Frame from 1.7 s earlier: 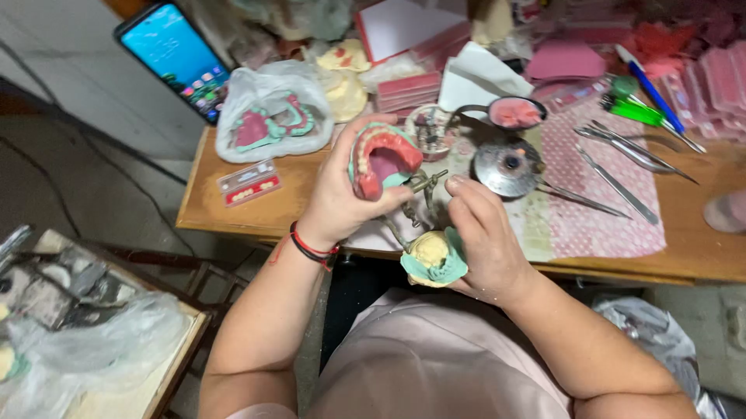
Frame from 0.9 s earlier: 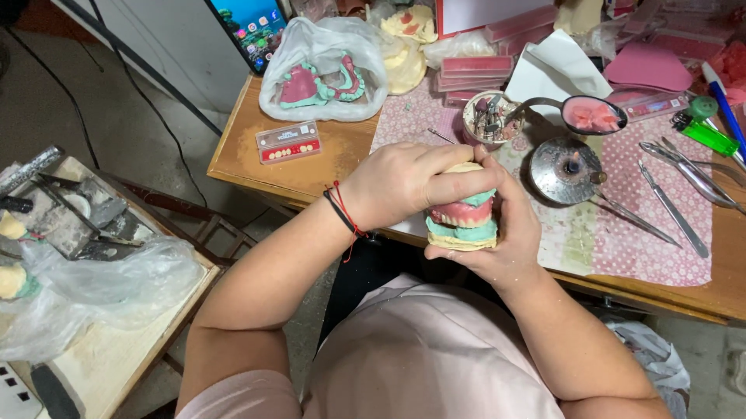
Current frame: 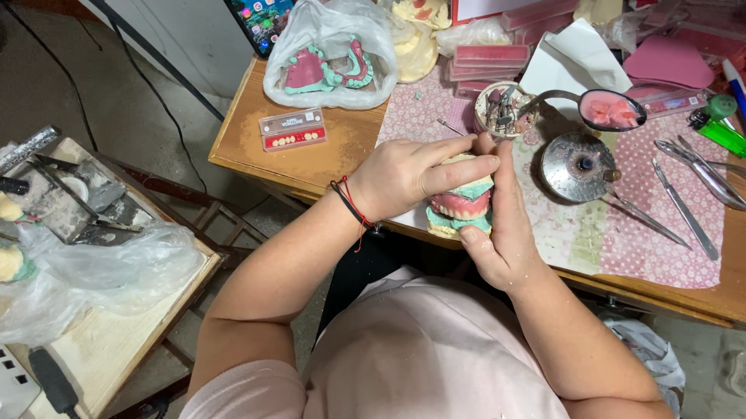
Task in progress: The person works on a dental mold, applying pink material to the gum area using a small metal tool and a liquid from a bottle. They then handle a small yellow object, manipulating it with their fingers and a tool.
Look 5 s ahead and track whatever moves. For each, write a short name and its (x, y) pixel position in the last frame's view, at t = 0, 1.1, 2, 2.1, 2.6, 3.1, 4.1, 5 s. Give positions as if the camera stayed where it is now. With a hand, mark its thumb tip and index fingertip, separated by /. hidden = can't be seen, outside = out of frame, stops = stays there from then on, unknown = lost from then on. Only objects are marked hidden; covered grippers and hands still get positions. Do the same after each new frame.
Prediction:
left hand: (459, 182)/(492, 166) (430, 220)/(417, 214) (445, 206)/(441, 210) (446, 205)/(441, 209) (442, 200)/(440, 211) (439, 198)/(438, 213) (445, 210)/(439, 209) (440, 206)/(435, 216)
right hand: (464, 229)/(505, 146) (469, 220)/(489, 163) (473, 213)/(494, 160) (474, 214)/(495, 160) (471, 213)/(488, 156) stops

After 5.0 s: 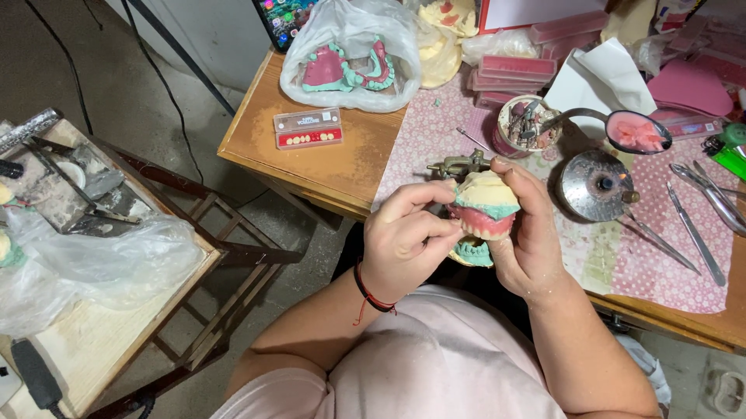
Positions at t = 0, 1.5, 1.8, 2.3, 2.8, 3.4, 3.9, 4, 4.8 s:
dental articulator with casts and wax denture: (483, 213) (481, 214) (482, 212) (480, 212) (479, 212) (491, 205) (499, 183) (503, 183) (547, 193)
left hand: (462, 219)/(456, 229) (458, 216)/(451, 228) (460, 222)/(453, 224) (459, 223)/(452, 225) (459, 225)/(453, 226) (452, 201)/(521, 143) (493, 205)/(515, 134) (497, 203)/(514, 135) (536, 214)/(551, 160)
right hand: (488, 230)/(508, 173) (487, 231)/(507, 172) (486, 231)/(508, 172) (485, 229)/(508, 172) (486, 229)/(506, 173) (512, 212)/(528, 148) (541, 241)/(585, 168) (557, 247)/(618, 175) (657, 241)/(671, 232)

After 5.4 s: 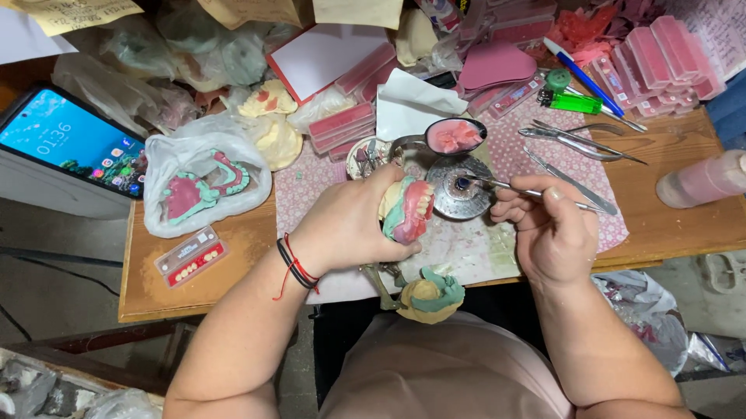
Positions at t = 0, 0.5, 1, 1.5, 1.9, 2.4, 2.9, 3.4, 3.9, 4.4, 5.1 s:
metal wax knife: (530, 192) (543, 162) (533, 159) (543, 161) (533, 165) (531, 156) (529, 182) (530, 183) (531, 184) (515, 208) (502, 226)
right hand: (548, 193)/(519, 183) (551, 155)/(534, 151) (536, 154)/(523, 149) (550, 155)/(533, 150) (534, 160)/(520, 153) (549, 154)/(528, 148) (545, 182)/(528, 176) (545, 185)/(527, 178) (545, 185)/(528, 178) (530, 206)/(508, 201) (510, 233)/(491, 220)

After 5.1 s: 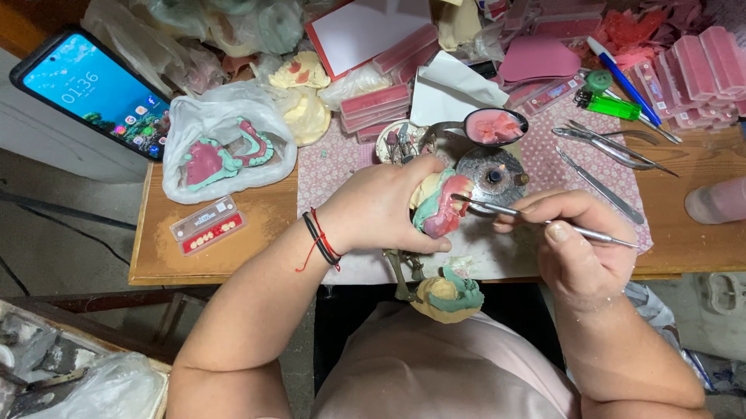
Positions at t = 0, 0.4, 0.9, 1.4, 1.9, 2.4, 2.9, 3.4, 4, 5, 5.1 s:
metal wax knife: (543, 221) (567, 218) (580, 158) (572, 155) (573, 166) (572, 156) (566, 182) (570, 197) (539, 220) (537, 223) (536, 230)
right hand: (551, 229)/(529, 214) (567, 225)/(548, 210) (587, 151)/(568, 146) (587, 153)/(566, 144) (576, 161)/(560, 154) (588, 155)/(567, 145) (579, 183)/(562, 175) (581, 196)/(560, 187) (547, 223)/(524, 212) (542, 229)/(522, 215) (542, 237)/(521, 223)

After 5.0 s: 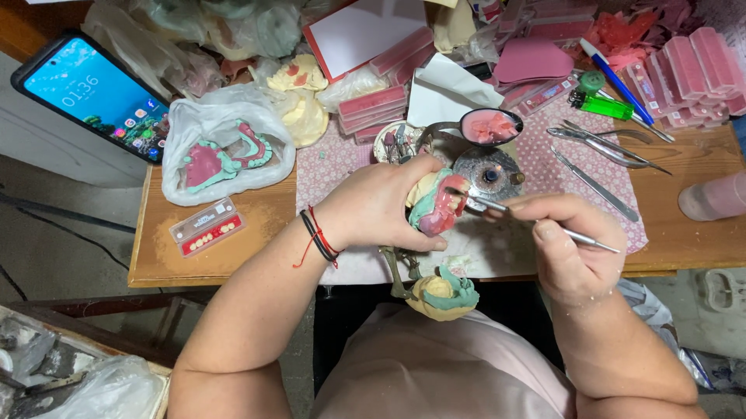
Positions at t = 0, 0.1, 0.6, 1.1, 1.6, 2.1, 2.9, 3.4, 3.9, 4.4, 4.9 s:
metal wax knife: (534, 220) (533, 227) (540, 223) (589, 165) (587, 191) (558, 208) (526, 261) (527, 262) (521, 266) (496, 265) (491, 269)
left hand: (441, 245)/(443, 173) (441, 247)/(442, 172) (439, 247)/(442, 174) (437, 248)/(441, 173) (427, 257)/(444, 169) (432, 244)/(443, 169) (443, 244)/(454, 174) (432, 244)/(449, 182) (437, 242)/(446, 181) (429, 239)/(449, 176) (426, 237)/(447, 173)
right hand: (539, 225)/(520, 212) (540, 233)/(518, 220) (547, 230)/(523, 217) (593, 166)/(581, 157) (587, 187)/(560, 168) (524, 193)/(550, 197) (478, 250)/(511, 253) (485, 250)/(515, 259) (473, 251)/(509, 265) (460, 252)/(487, 260) (454, 252)/(478, 260)

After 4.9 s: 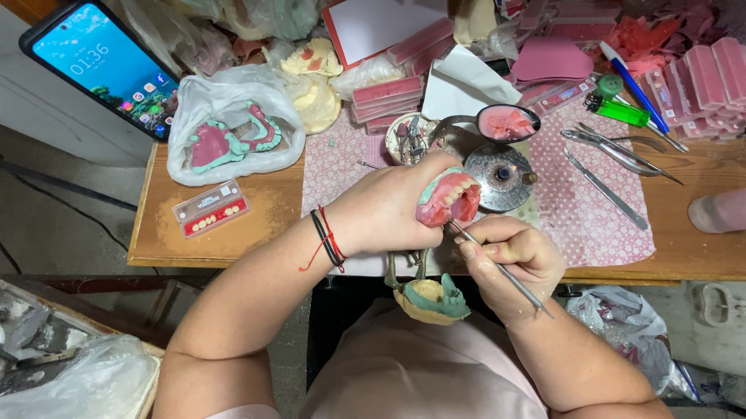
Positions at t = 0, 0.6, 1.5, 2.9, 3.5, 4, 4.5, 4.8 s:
metal wax knife: (500, 268) (485, 272) (495, 272) (496, 267) (488, 270) (485, 265) (481, 269) (491, 278)
right hand: (463, 248)/(487, 258) (448, 247)/(469, 260) (459, 244)/(476, 260) (460, 239)/(483, 258) (449, 242)/(472, 256) (447, 238)/(469, 251) (440, 238)/(464, 255) (444, 254)/(462, 260)

